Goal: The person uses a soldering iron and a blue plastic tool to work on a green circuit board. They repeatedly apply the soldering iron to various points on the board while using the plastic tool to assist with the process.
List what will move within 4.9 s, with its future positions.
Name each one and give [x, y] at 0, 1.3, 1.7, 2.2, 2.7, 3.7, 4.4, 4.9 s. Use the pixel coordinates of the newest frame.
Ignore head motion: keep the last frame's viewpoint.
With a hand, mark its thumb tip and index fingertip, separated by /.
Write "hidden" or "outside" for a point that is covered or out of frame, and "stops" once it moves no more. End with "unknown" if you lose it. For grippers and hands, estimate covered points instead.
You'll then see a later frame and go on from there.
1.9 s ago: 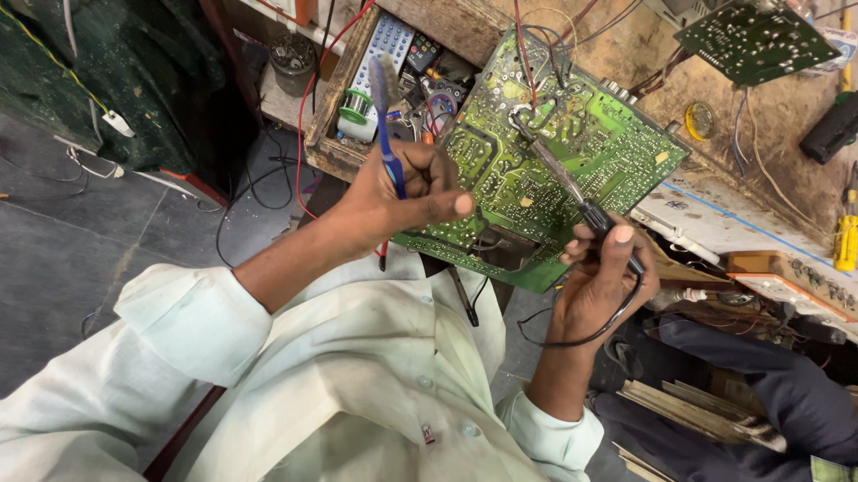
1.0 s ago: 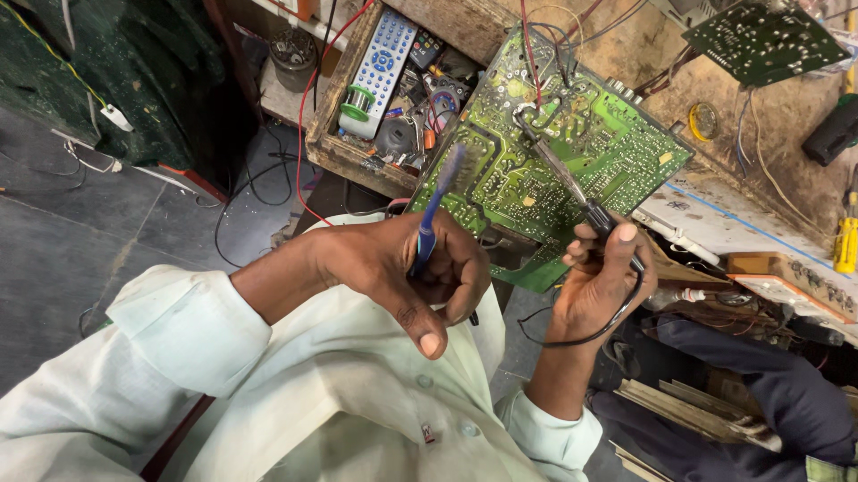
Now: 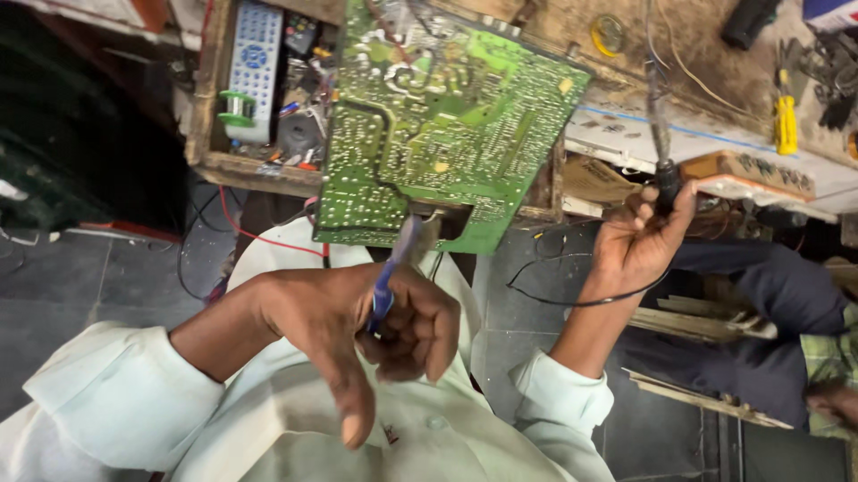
soldering iron with black handle: [662, 150] [674, 112] [533, 169] [501, 160] [507, 150] [501, 156] [509, 156] [544, 162]
blue toothbrush: [389, 270] [480, 430] [304, 162] [297, 150] [297, 87] [316, 80] [333, 94] [356, 109]
left hand: [358, 463]/[426, 382] outside/[571, 453] [401, 187]/[367, 184] [382, 182]/[341, 162] [347, 144]/[291, 110] [318, 125]/[303, 127] [324, 111]/[305, 112] [346, 121]/[319, 125]
right hand: [709, 180]/[687, 166] [733, 133]/[716, 137] [581, 225]/[591, 191] [541, 201]/[554, 172] [553, 184]/[560, 158] [546, 193]/[554, 164] [554, 201]/[560, 172] [608, 203]/[612, 167]

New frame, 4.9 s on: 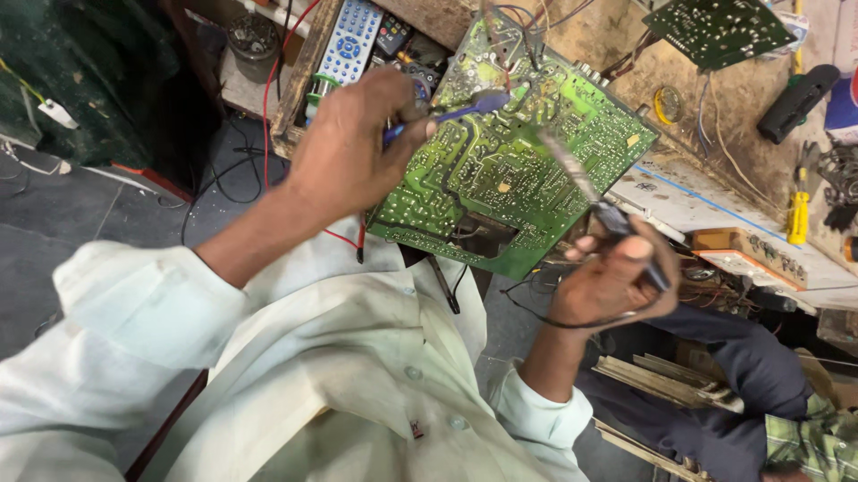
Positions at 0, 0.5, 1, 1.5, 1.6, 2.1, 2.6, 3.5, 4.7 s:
soldering iron with black handle: [595, 202] [585, 204] [565, 188] [564, 188] [563, 188] [582, 201] [571, 196] [561, 196] [556, 201]
blue toothbrush: [441, 118] [438, 95] [444, 82] [438, 92] [439, 103] [433, 97] [403, 66] [398, 89] [399, 89]
left hand: [428, 126]/[403, 124] [425, 103]/[394, 105] [429, 93]/[398, 100] [418, 105]/[394, 103] [420, 117]/[394, 107] [422, 109]/[397, 113] [384, 81]/[361, 86] [384, 101]/[366, 110] [384, 100]/[368, 109]
right hand: [652, 252]/[657, 220] [621, 252]/[623, 224] [610, 234]/[619, 207] [610, 240]/[615, 212] [608, 240]/[612, 213] [630, 238]/[622, 217] [635, 224]/[613, 208] [622, 227]/[606, 211] [565, 283]/[583, 212]

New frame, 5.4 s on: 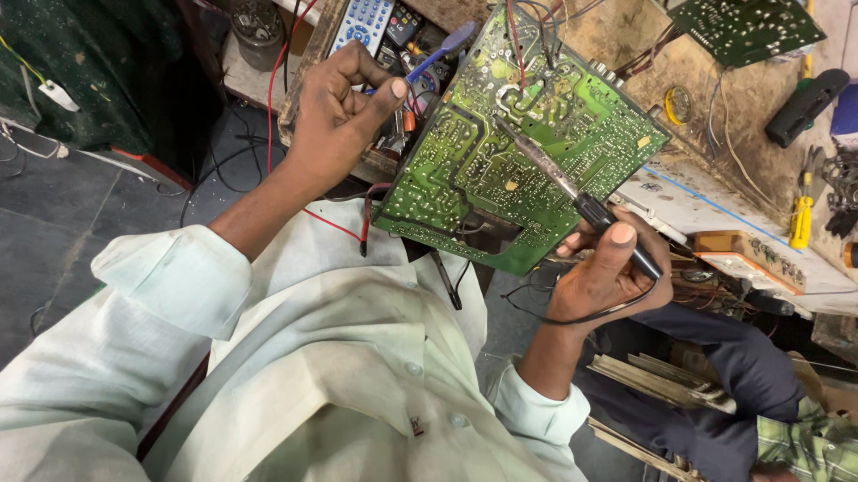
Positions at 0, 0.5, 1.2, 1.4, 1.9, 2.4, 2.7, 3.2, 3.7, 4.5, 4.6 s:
soldering iron with black handle: [575, 197] [575, 193] [577, 192] [582, 194] [590, 196] [581, 197] [584, 199] [589, 197] [595, 196] [716, 215] [713, 208]
blue toothbrush: [412, 75] [412, 77] [411, 76] [413, 76] [413, 73] [413, 73] [414, 73] [415, 72] [413, 73] [402, 38] [400, 30]
left hand: [398, 88]/[380, 94] [398, 89]/[380, 96] [397, 88]/[381, 97] [397, 88]/[380, 95] [396, 86]/[379, 94] [398, 87]/[381, 94] [397, 86]/[380, 92] [400, 84]/[380, 90] [398, 86]/[381, 92] [386, 53]/[367, 67] [386, 45]/[366, 63]
right hand: [633, 238]/[627, 214] [631, 228]/[615, 209] [640, 225]/[617, 208] [649, 220]/[615, 212] [661, 226]/[620, 210] [644, 225]/[622, 211] [648, 229]/[626, 214] [654, 223]/[630, 208] [661, 218]/[626, 211] [765, 239]/[740, 227] [766, 229]/[730, 217]

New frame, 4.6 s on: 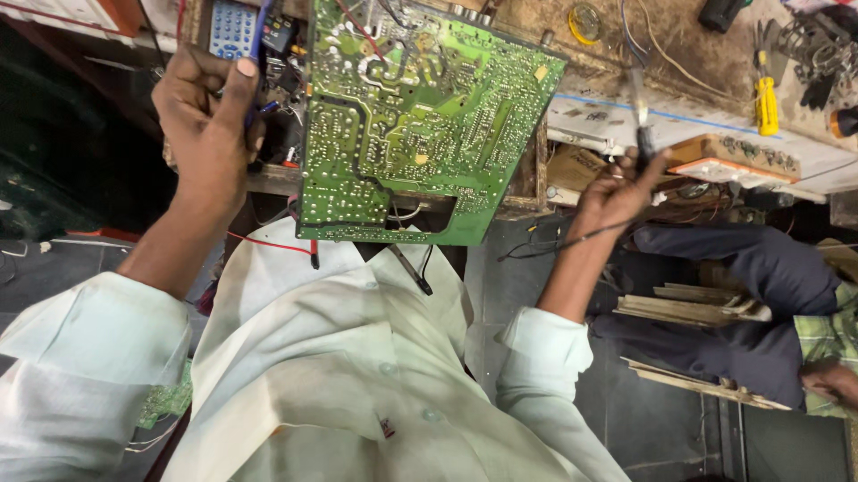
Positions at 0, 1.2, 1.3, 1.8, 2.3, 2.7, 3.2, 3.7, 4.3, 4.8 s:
soldering iron with black handle: [642, 123] [662, 95] [651, 110] [493, 144] [465, 134] [466, 133] [464, 128] [458, 126] [446, 137] [443, 136]
right hand: [698, 128]/[662, 127] [716, 129]/[678, 130] [718, 148]/[687, 133] [542, 202]/[551, 166] [534, 169]/[542, 128] [513, 177]/[523, 137] [511, 164]/[516, 130] [503, 156]/[506, 126] [480, 171]/[491, 135] [472, 173]/[487, 139]

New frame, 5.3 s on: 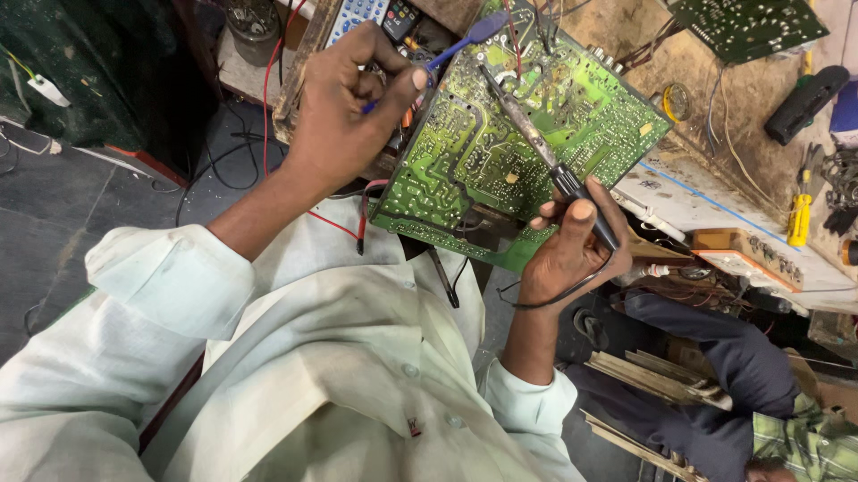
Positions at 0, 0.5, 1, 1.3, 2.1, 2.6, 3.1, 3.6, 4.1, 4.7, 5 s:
soldering iron with black handle: [554, 165] [573, 185] [596, 189] [590, 183] [568, 160] [556, 160] [548, 165] stops
blue toothbrush: [437, 62] [440, 101] [443, 68] [441, 74] [412, 21] [435, 29] [434, 26] [436, 27] [430, 48] [440, 57] [440, 47]
left hand: [416, 77]/[394, 83] [426, 107]/[399, 110] [426, 84]/[397, 85] [423, 80]/[401, 79] [394, 37]/[373, 48] [420, 44]/[438, 57] [420, 42]/[431, 58] [420, 42]/[431, 59] [416, 67]/[399, 73] stops
right hand: [586, 212]/[594, 179] [630, 225]/[621, 200] [648, 237]/[640, 208] [639, 231]/[638, 201] [609, 212]/[614, 181] [592, 211]/[603, 180] [573, 216]/[583, 182] [575, 215]/[585, 180] [580, 212]/[587, 179] [570, 220]/[581, 187] [571, 223]/[582, 188]

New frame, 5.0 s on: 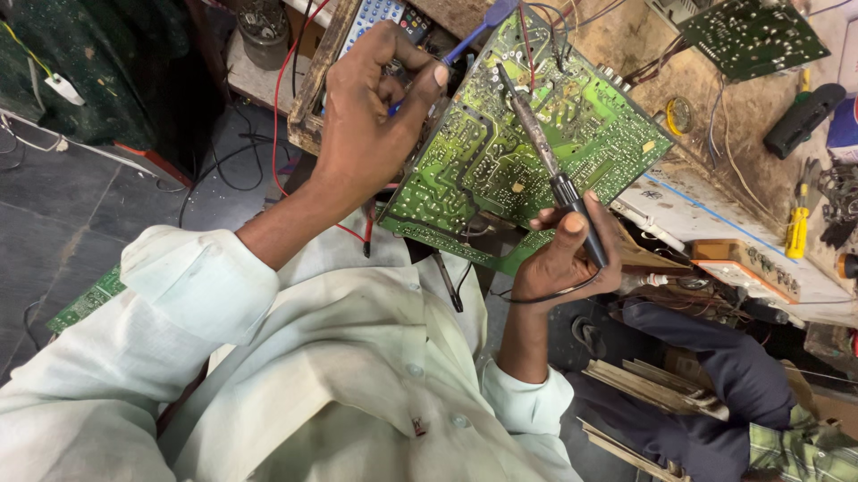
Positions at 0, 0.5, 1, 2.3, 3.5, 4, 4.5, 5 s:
soldering iron with black handle: [554, 171] [601, 193] [727, 243] [745, 203] [535, 187] [523, 184] [523, 182] [530, 187]
blue toothbrush: [456, 54] [464, 91] [404, 62] [401, 20] stops
left hand: [436, 74]/[417, 75] [450, 103]/[423, 103] [409, 43]/[394, 27] [387, 29]/[378, 42] [388, 38]/[382, 50] stops
right hand: [578, 230]/[589, 196] [643, 252]/[646, 225] [772, 288]/[760, 260] [800, 246]/[792, 232] [549, 244]/[572, 218] [531, 232]/[555, 218] [534, 233]/[556, 216] [544, 242]/[566, 220]

